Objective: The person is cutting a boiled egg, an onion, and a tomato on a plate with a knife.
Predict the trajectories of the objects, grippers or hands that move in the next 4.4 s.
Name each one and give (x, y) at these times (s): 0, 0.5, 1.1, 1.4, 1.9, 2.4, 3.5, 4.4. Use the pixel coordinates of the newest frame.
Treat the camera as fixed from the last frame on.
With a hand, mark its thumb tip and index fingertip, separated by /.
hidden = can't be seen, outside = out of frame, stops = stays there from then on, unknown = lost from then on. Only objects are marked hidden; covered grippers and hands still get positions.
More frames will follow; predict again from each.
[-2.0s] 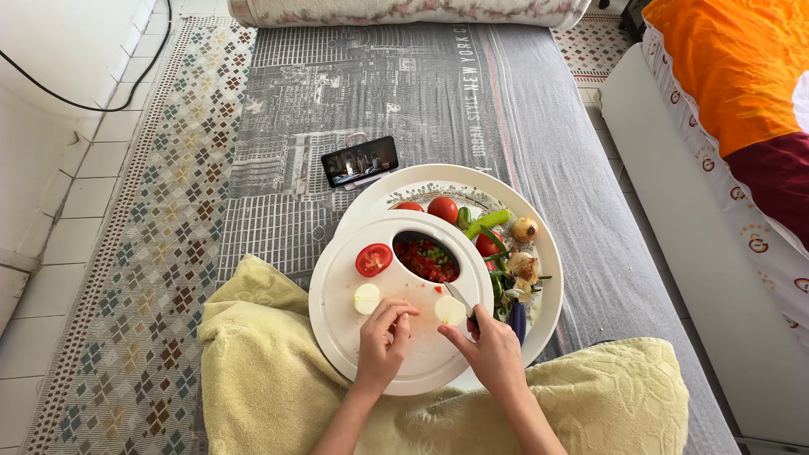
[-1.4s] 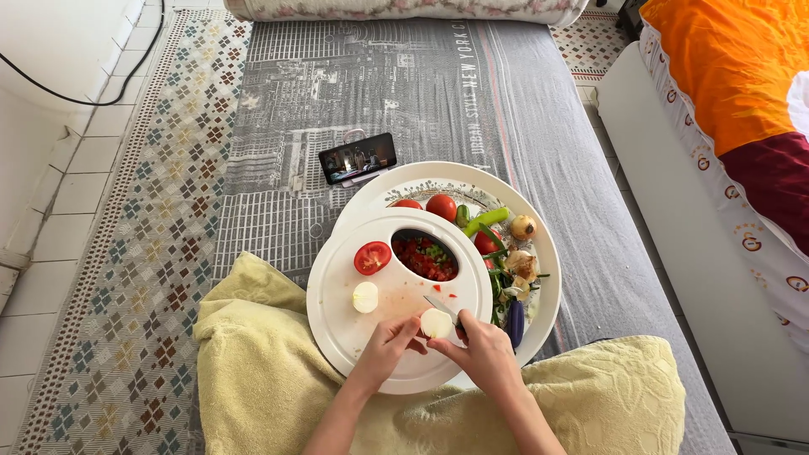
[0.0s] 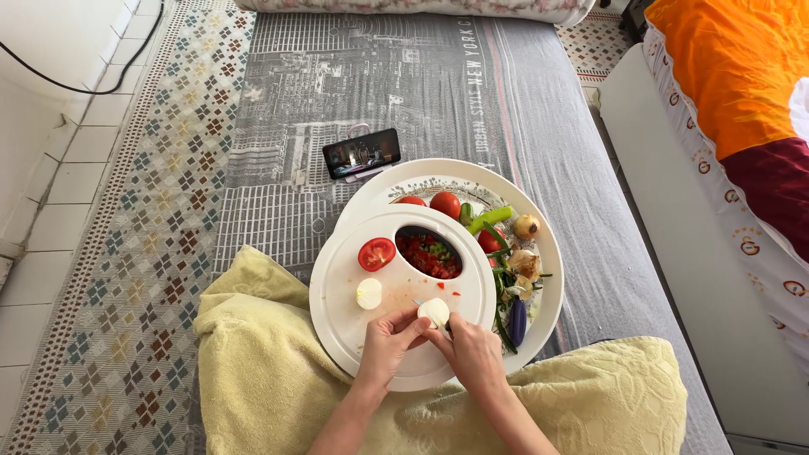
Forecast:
small black-handled knife: (444, 330) (426, 323) (449, 332) (459, 325) (459, 309) (439, 307) (422, 309) (423, 326)
peeled white onion half: (434, 312) (431, 309) (399, 308) (399, 302) (414, 306) (427, 316) stops
left hand: (427, 318)/(430, 309) (425, 318)/(426, 309) (416, 310)/(405, 298) (399, 310)/(397, 285) (419, 309)/(416, 293) (427, 313)/(428, 309) stops
right hand: (428, 329)/(455, 335) (425, 330)/(449, 344) (433, 349)/(469, 352) (444, 338)/(481, 351) (447, 327)/(473, 328) (418, 334)/(455, 325) (422, 329)/(448, 336) (420, 332)/(448, 345)

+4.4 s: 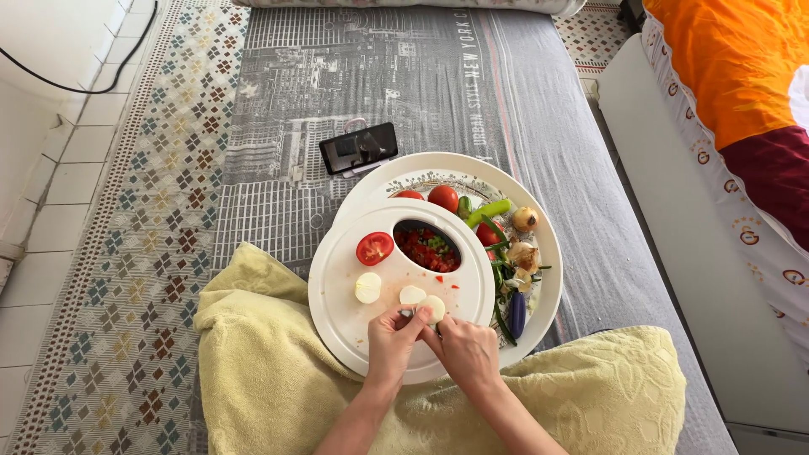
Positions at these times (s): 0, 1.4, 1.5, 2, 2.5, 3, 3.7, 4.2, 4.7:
small black-handled knife: (423, 321) (467, 290) (466, 287) (434, 294) (450, 328) (432, 305) (429, 304) (425, 300) (442, 320)
peeled white onion half: (431, 308) (416, 299) (416, 298) (413, 297) (421, 298) stops
white onion wedge: (412, 296) (391, 289) (390, 288) (385, 297) stops
left hand: (425, 309)/(429, 308) (424, 314)/(407, 293) (426, 313)/(409, 295) (423, 308)/(421, 296) (420, 308)/(421, 296) (418, 309)/(418, 303) stops
right hand: (420, 327)/(448, 339) (478, 306)/(482, 297) (480, 304)/(483, 299) (447, 322)/(439, 293) (471, 368)/(462, 335) (446, 335)/(438, 303) (444, 337)/(435, 305) (438, 327)/(430, 300) (457, 356)/(450, 322)

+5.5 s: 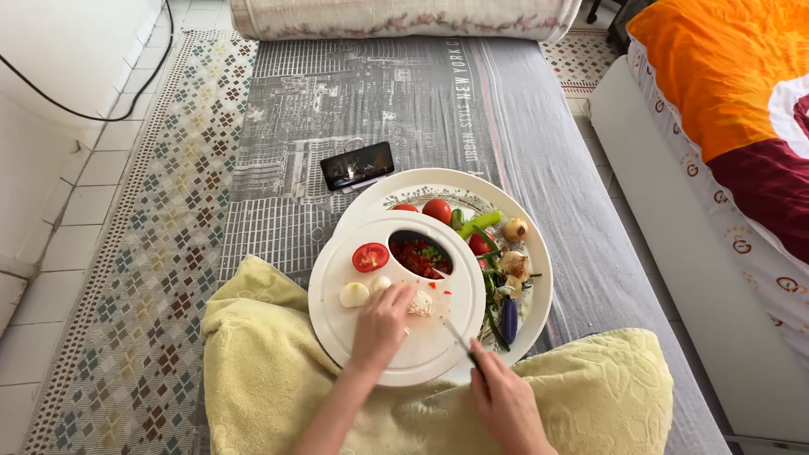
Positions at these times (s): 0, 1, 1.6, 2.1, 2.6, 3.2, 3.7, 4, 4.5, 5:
small black-handled knife: (463, 345) (434, 323) (429, 321) (425, 310) (421, 313) (442, 330) (421, 326) (424, 346) (419, 346) (429, 332)
left hand: (401, 304)/(411, 287) (424, 310)/(416, 302) (420, 308)/(414, 304) (416, 307)/(415, 304) (382, 301)/(381, 291) (397, 322)/(391, 303) (408, 315)/(400, 318) (407, 314)/(398, 317) (403, 317)/(397, 318) (418, 327)/(416, 323)
right hand: (475, 371)/(475, 338) (436, 360)/(437, 327) (433, 352)/(430, 318) (427, 336)/(429, 301) (419, 338)/(424, 303) (448, 346)/(457, 338) (425, 362)/(424, 327) (429, 386)/(426, 349) (423, 389)/(424, 352) (439, 371)/(434, 341)

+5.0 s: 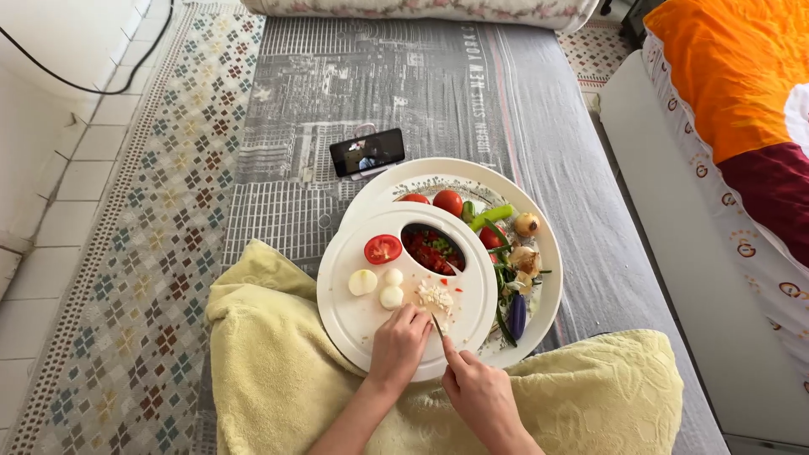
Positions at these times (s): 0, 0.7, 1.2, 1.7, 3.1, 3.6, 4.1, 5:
small black-handled knife: (440, 331) (476, 340) (465, 310) (447, 311) (430, 307) (435, 328) (438, 324) (443, 346)
left hand: (429, 325)/(427, 322) (444, 271)/(447, 268) (443, 257)/(441, 254) (393, 306)/(390, 305) (414, 318)/(419, 296) (414, 320)/(417, 296) (428, 312)/(425, 311) (427, 309)/(423, 306)
right hand: (449, 370)/(445, 340) (481, 363)/(482, 336) (486, 318)/(485, 311) (458, 320)/(457, 311) (437, 342)/(434, 311) (447, 369)/(441, 334) (450, 364)/(444, 329) (454, 385)/(449, 350)

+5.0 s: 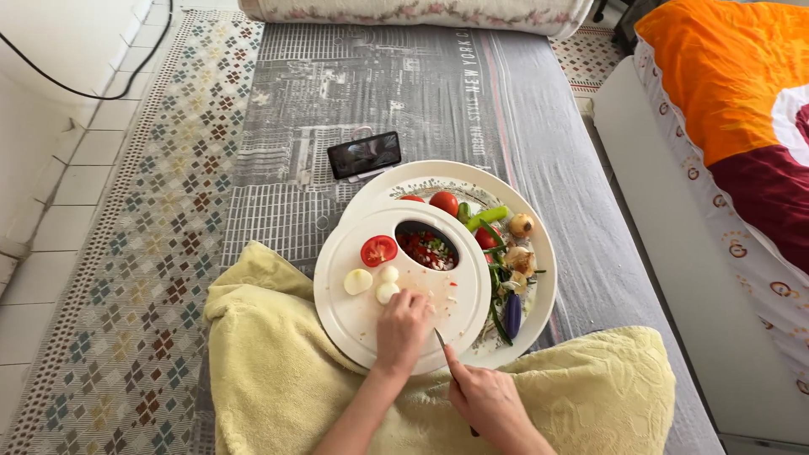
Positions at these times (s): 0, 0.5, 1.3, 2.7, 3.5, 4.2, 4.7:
small black-handled knife: (442, 344) (429, 316) (459, 283) (479, 298) (466, 281) (427, 300) (432, 320)
white onion wedge: (387, 292) (387, 292) (387, 292) (407, 300) (420, 299) stops
left hand: (427, 307)/(422, 305) (422, 310)/(419, 309) (397, 305)/(385, 283) (411, 318)/(402, 290) (427, 316)/(415, 292) (414, 316)/(418, 299) (411, 318)/(416, 298)
right hand: (454, 383)/(449, 349) (439, 350)/(432, 318) (481, 293)/(473, 279) (502, 295)/(493, 288) (477, 296)/(472, 276) (440, 330)/(434, 303) (446, 361)/(440, 327)

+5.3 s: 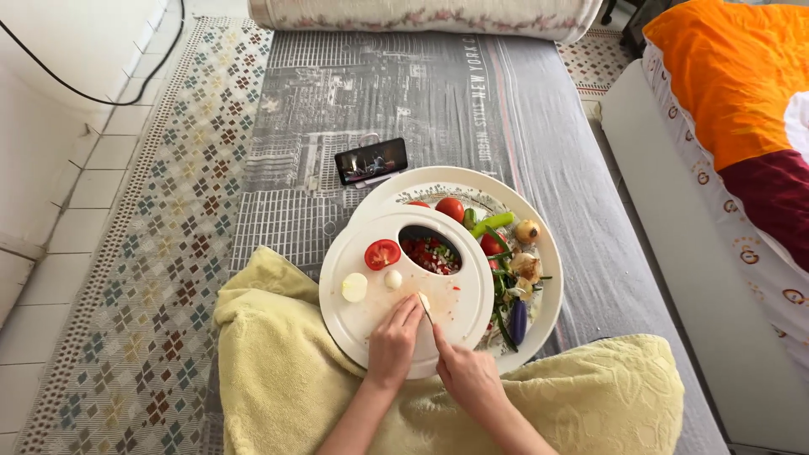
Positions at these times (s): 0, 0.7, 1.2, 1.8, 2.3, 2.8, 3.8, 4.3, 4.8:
small black-handled knife: (430, 317) (429, 308) (427, 311) (426, 310) (428, 316) (432, 317) (420, 315) (461, 307) (437, 308)
right hand: (441, 361)/(436, 324) (442, 339)/(435, 309) (441, 350)/(432, 313) (440, 346)/(431, 312) (443, 362)/(436, 327) (446, 357)/(438, 321) (436, 355)/(427, 319) (462, 325)/(469, 313) (445, 318)/(450, 313)

